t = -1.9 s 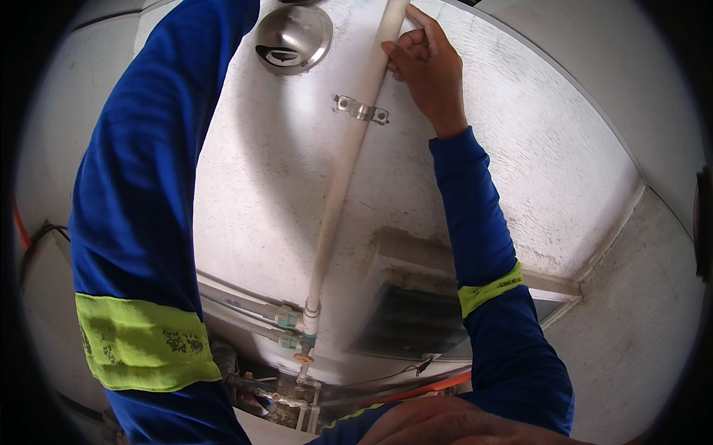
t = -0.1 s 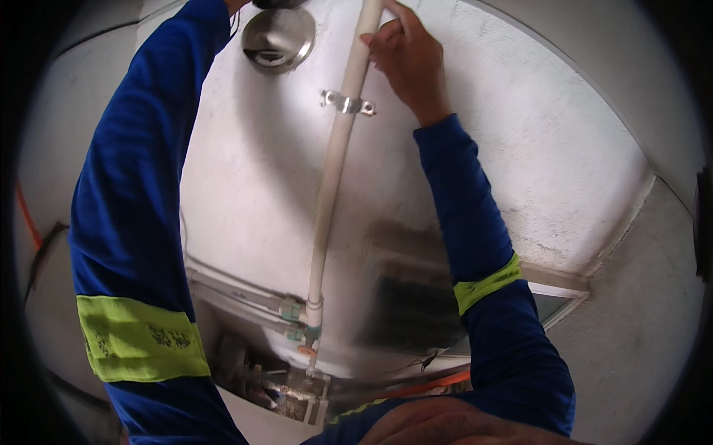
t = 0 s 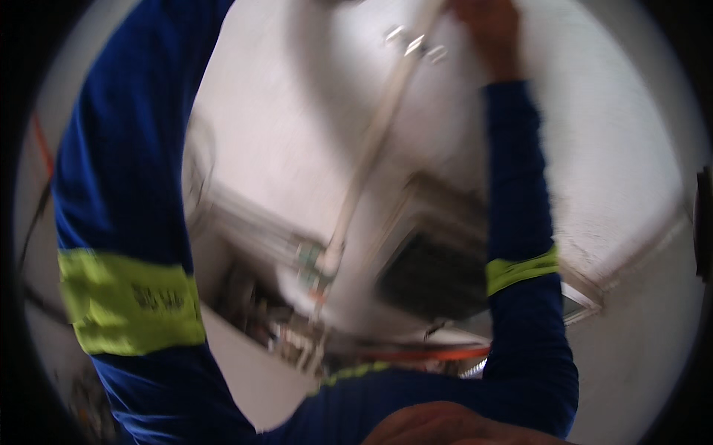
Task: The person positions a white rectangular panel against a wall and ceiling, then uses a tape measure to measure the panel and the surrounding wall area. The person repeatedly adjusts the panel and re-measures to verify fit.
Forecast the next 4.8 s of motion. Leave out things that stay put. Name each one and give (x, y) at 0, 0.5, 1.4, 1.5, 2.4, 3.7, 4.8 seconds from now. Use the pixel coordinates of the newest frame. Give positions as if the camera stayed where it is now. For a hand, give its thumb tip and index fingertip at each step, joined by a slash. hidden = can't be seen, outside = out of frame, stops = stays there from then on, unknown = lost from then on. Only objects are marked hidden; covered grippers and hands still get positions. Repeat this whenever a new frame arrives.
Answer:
black tape measure with green blade: outside (212, 265) (259, 341) (254, 338) (248, 339) (292, 307) (247, 344)
right hand: outside (308, 153)/(318, 98) (249, 343)/(252, 337) (243, 339)/(248, 333) (236, 343)/(245, 337) (292, 310)/(287, 291) (233, 345)/(242, 337)

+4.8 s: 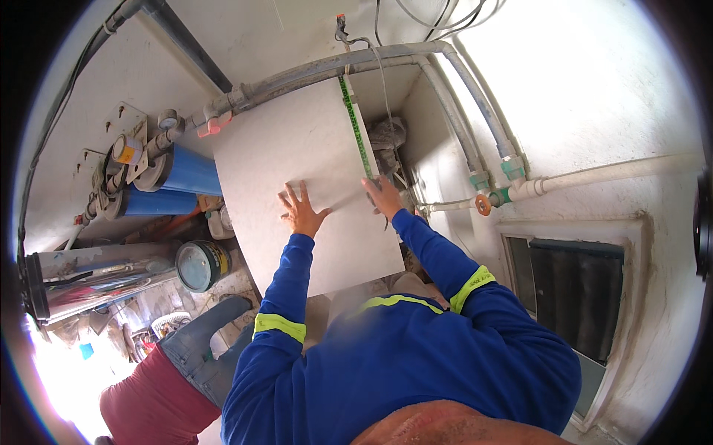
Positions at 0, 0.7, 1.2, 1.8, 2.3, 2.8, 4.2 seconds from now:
black tape measure with green blade: (374, 189) (379, 187) (385, 203) (563, 127) hidden hidden hidden
left hand: (330, 213)/(302, 182) (330, 214)/(302, 181) (325, 212)/(298, 182) (589, 90)/(583, 106) unknown
right hand: (363, 181)/(372, 180) (363, 178)/(374, 178) (373, 207)/(374, 204) (532, 164)/(570, 143) (485, 241)/(503, 215) (486, 239)/(503, 217) (487, 256)/(497, 239)

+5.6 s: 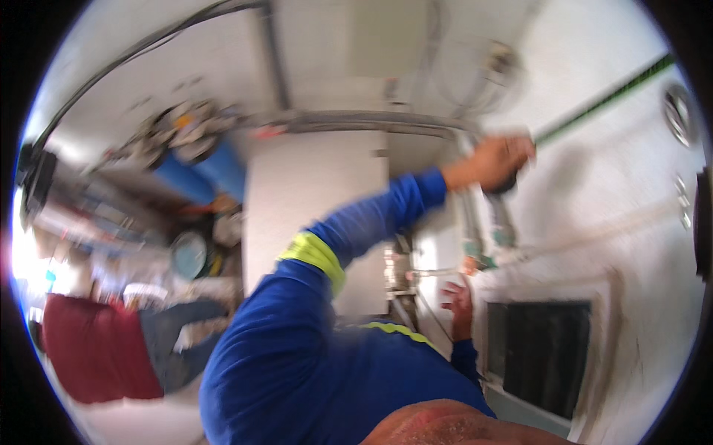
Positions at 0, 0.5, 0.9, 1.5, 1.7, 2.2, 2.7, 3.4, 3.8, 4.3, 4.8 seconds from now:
black tape measure with green blade: (501, 176) (384, 292) (390, 298) hidden hidden hidden (408, 340) (406, 331) stops
left hand: (527, 151)/(523, 163) (384, 252)/(385, 253) (387, 290)/(384, 287) (413, 329)/(407, 325) (415, 328)/(410, 325) (406, 323)/(404, 319) (393, 339)/(387, 335) (391, 333)/(389, 329) stops
right hand: (455, 293)/(462, 275) (391, 272)/(382, 269) (391, 284)/(384, 281) (426, 308)/(422, 305) (425, 307)/(420, 305) (418, 317)/(413, 316) (411, 334)/(407, 326) (408, 329)/(407, 321) (399, 331)/(399, 326) (399, 330)/(398, 332) (405, 323)/(399, 325)

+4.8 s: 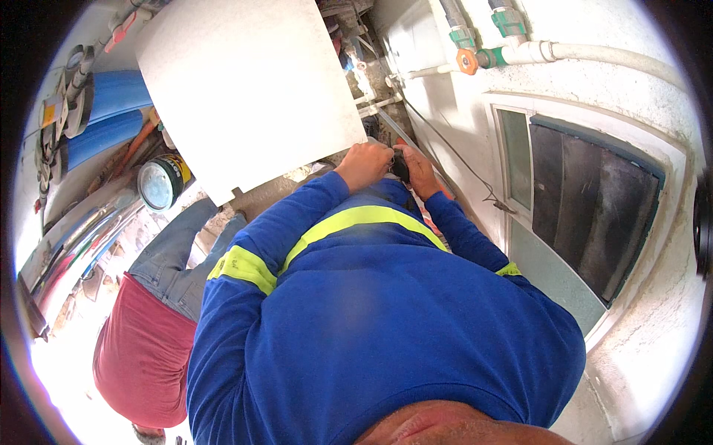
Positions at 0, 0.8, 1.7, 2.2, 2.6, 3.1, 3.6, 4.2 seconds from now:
yellow pencil: hidden hidden hidden hidden hidden (97, 345) (87, 266) (81, 291)
left hand: (386, 165)/(384, 158) (389, 167)/(393, 160) (325, 195)/(322, 195) (333, 228)/(332, 230) (272, 235)/(276, 235) (264, 282)/(268, 282) (287, 286)/(290, 285) (234, 290)/(238, 287)
right hand: (395, 150)/(389, 152) (389, 160)/(389, 163) (408, 179)/(339, 138) unknown

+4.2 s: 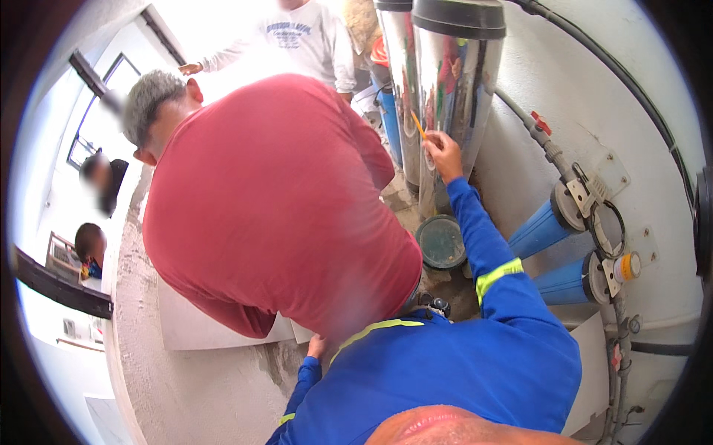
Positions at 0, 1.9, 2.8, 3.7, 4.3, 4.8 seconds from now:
left hand: (331, 333)/(330, 334) (354, 381)/(355, 384) (357, 378)/(356, 380) (352, 354)/(354, 354) (303, 336)/(296, 323) (328, 359)/(328, 350)
right hand: (426, 142)/(427, 135) (539, 102)/(533, 91) (557, 121)/(576, 114) (425, 262)/(425, 262) (404, 220)/(398, 215) (417, 309)/(416, 305)

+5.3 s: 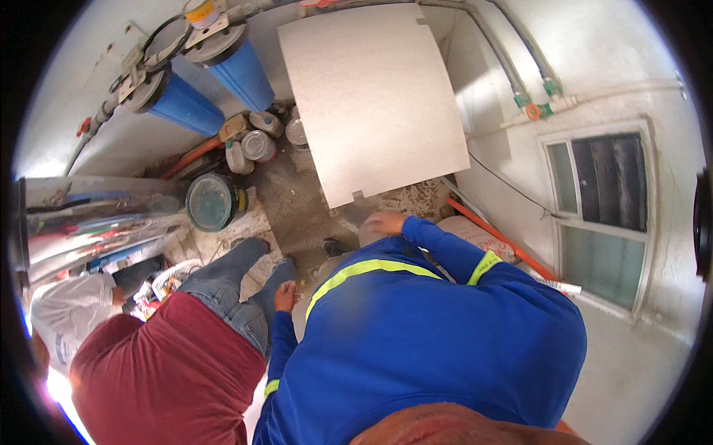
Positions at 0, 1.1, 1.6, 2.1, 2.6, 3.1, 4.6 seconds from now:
white rectangular panel: (373, 100) (371, 110) (410, 97) hidden hidden hidden hidden
left hand: (293, 281)/(293, 280) (298, 157)/(292, 150) (330, 165)/(320, 163) outside unknown
right hand: (367, 231)/(363, 224) (426, 88)/(434, 92) (481, 119)/(487, 118) (623, 37)/(624, 36) unknown

